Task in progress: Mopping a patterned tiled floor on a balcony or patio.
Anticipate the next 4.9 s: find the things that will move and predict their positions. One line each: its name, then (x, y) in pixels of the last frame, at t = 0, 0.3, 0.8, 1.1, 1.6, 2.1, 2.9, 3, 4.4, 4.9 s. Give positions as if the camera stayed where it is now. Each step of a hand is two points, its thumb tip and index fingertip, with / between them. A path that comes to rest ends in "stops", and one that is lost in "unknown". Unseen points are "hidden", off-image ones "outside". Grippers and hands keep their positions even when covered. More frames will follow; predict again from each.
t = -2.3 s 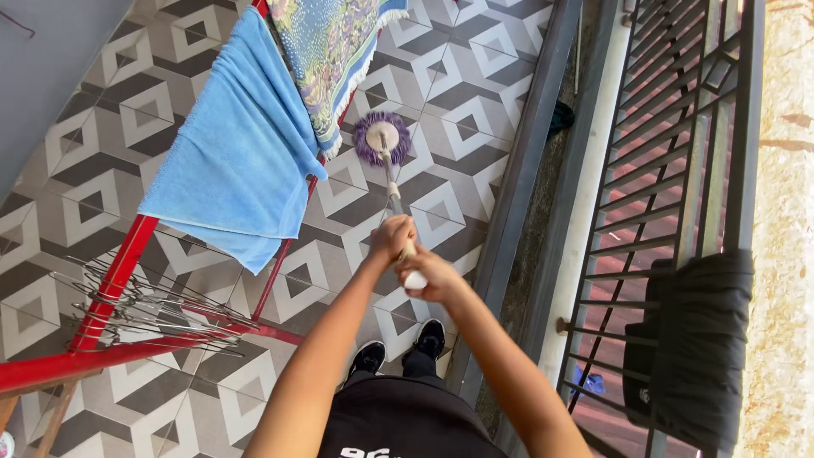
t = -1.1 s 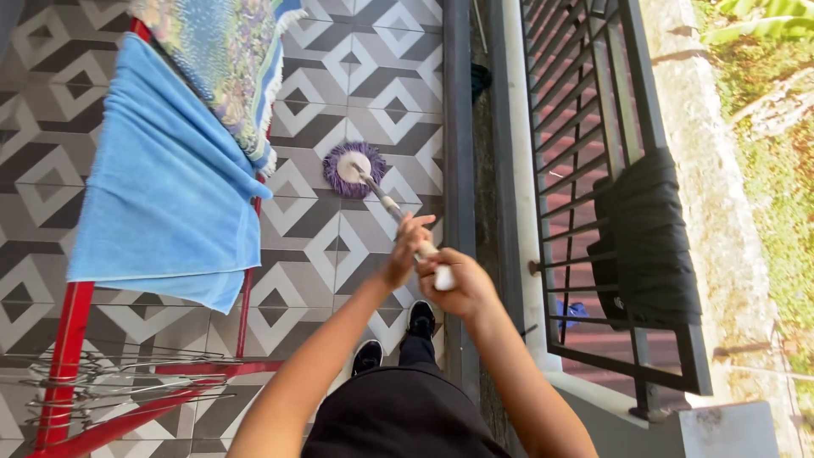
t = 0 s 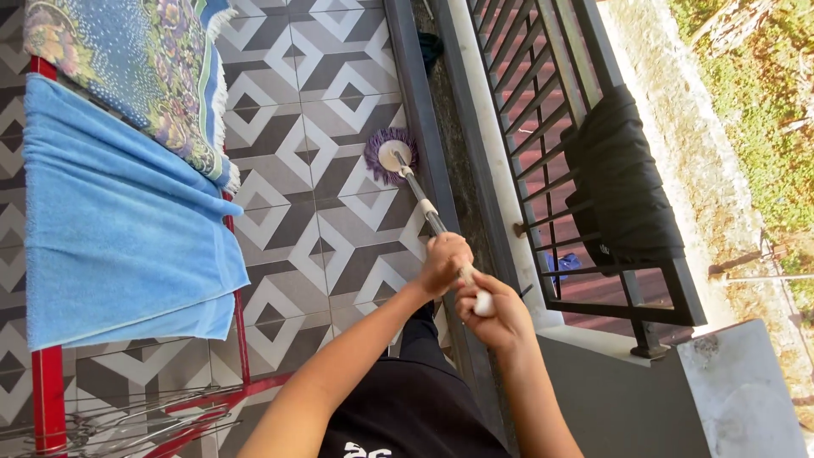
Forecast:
spin mop with purple head: (418, 192) (408, 183) (419, 227) (443, 247) (424, 285) (365, 308) (300, 255) (296, 249) (426, 334) (473, 369)
left hand: (461, 254)/(465, 260) (433, 259)/(435, 260) (432, 290)/(432, 296) (485, 326)/(485, 319) (451, 365)/(449, 360) (434, 359)/(433, 351) (376, 301)/(377, 304) (369, 280)/(371, 289) (469, 383)/(468, 383) (514, 410)/(514, 407)
right hand: (478, 272)/(465, 274) (434, 276)/(430, 267) (425, 324)/(426, 309) (495, 347)/(485, 348) (437, 410)/(439, 377) (436, 410)/(427, 370) (380, 335)/(377, 326) (375, 314)/(371, 315) (475, 424)/(473, 418) (522, 457)/outside

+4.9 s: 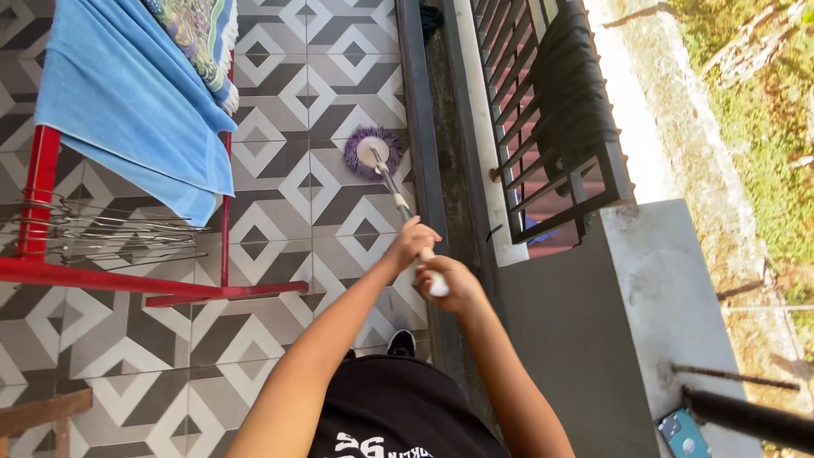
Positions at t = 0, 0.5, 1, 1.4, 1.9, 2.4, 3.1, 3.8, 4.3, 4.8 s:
spin mop with purple head: (392, 187) (397, 211) (390, 233) (382, 230) (369, 249) (380, 314) (372, 361) (264, 333) (228, 255) (282, 316)
left hand: (431, 240)/(433, 243) (424, 271)/(426, 275) (421, 302)/(419, 308) (400, 322)/(402, 320) (369, 340)/(378, 334) (407, 382)/(407, 377) (396, 446)/(398, 440) (333, 410)/(332, 402) (280, 324)/(283, 321) (334, 377)/(342, 369)
right hand: (425, 259)/(423, 264) (420, 287)/(416, 280) (429, 326)/(415, 326) (401, 341)/(398, 335) (357, 358)/(361, 350) (392, 422)/(390, 418) outside (317, 457)/(326, 411) (262, 356)/(266, 341) (329, 403)/(327, 405)

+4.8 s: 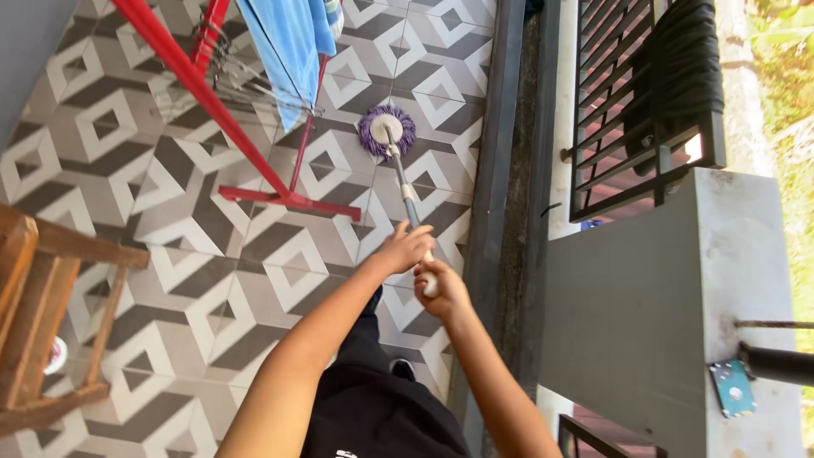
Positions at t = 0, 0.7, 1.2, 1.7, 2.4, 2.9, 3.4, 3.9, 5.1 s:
spin mop with purple head: (401, 174) (336, 378) outside outside outside outside outside outside (42, 450)
left hand: (428, 244)/(431, 245) (357, 390)/(356, 390) outside outside outside outside outside outside outside
right hand: (426, 257)/(422, 260) outside outside outside outside outside outside outside outside

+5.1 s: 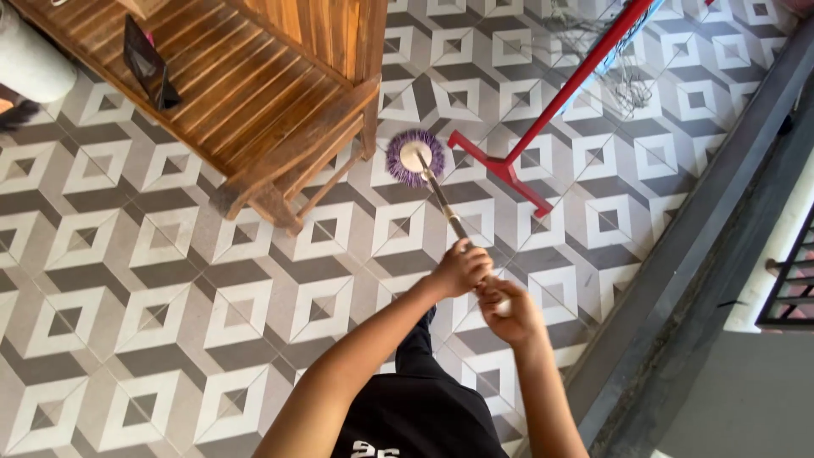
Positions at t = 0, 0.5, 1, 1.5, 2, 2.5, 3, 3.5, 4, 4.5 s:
spin mop with purple head: (443, 201) (450, 126) (433, 72) outside outside outside outside outside outside outside
left hand: (484, 278)/(486, 271) (481, 207)/(484, 201) (451, 155)/(449, 151) (453, 65)/(455, 70) (489, 24)/(480, 35) outside outside outside outside outside
right hand: (496, 281)/(484, 280) (482, 214)/(477, 214) (446, 142)/(441, 142) (458, 17)/(452, 19) outside outside outside outside outside outside

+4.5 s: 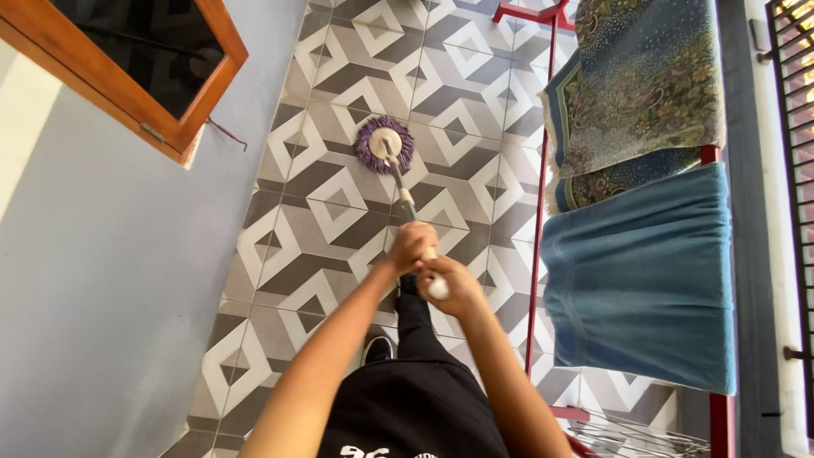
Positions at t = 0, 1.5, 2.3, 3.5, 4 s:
spin mop with purple head: (399, 181) outside outside outside outside
left hand: (438, 252)/(433, 240) (424, 62)/(424, 69) outside outside outside
right hand: (427, 258)/(427, 259) (427, 56)/(418, 62) outside outside outside

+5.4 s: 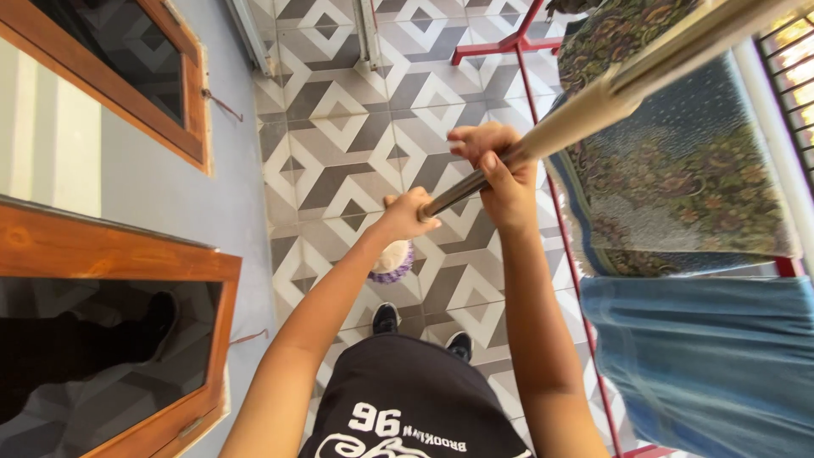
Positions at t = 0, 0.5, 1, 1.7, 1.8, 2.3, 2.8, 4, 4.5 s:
spin mop with purple head: (458, 193) (376, 175) (331, 148) (347, 98) (355, 89) (367, 55) (369, 83) (485, 260) (511, 250)
left hand: (439, 228)/(430, 218) (466, 246)/(486, 196) (395, 200)/(386, 192) (399, 156)/(407, 161) (429, 157)/(429, 162) (418, 111)/(414, 117) (416, 144)/(411, 155) (533, 318)/(535, 327) (553, 330)/(550, 328)
right hand: (481, 170)/(482, 122) (432, 179)/(428, 179) (381, 190)/(373, 189) (387, 174)/(385, 177) (414, 165)/(413, 170) (412, 121)/(411, 127) (409, 147)/(409, 150) (562, 347)/(543, 343) (583, 357)/(559, 352)

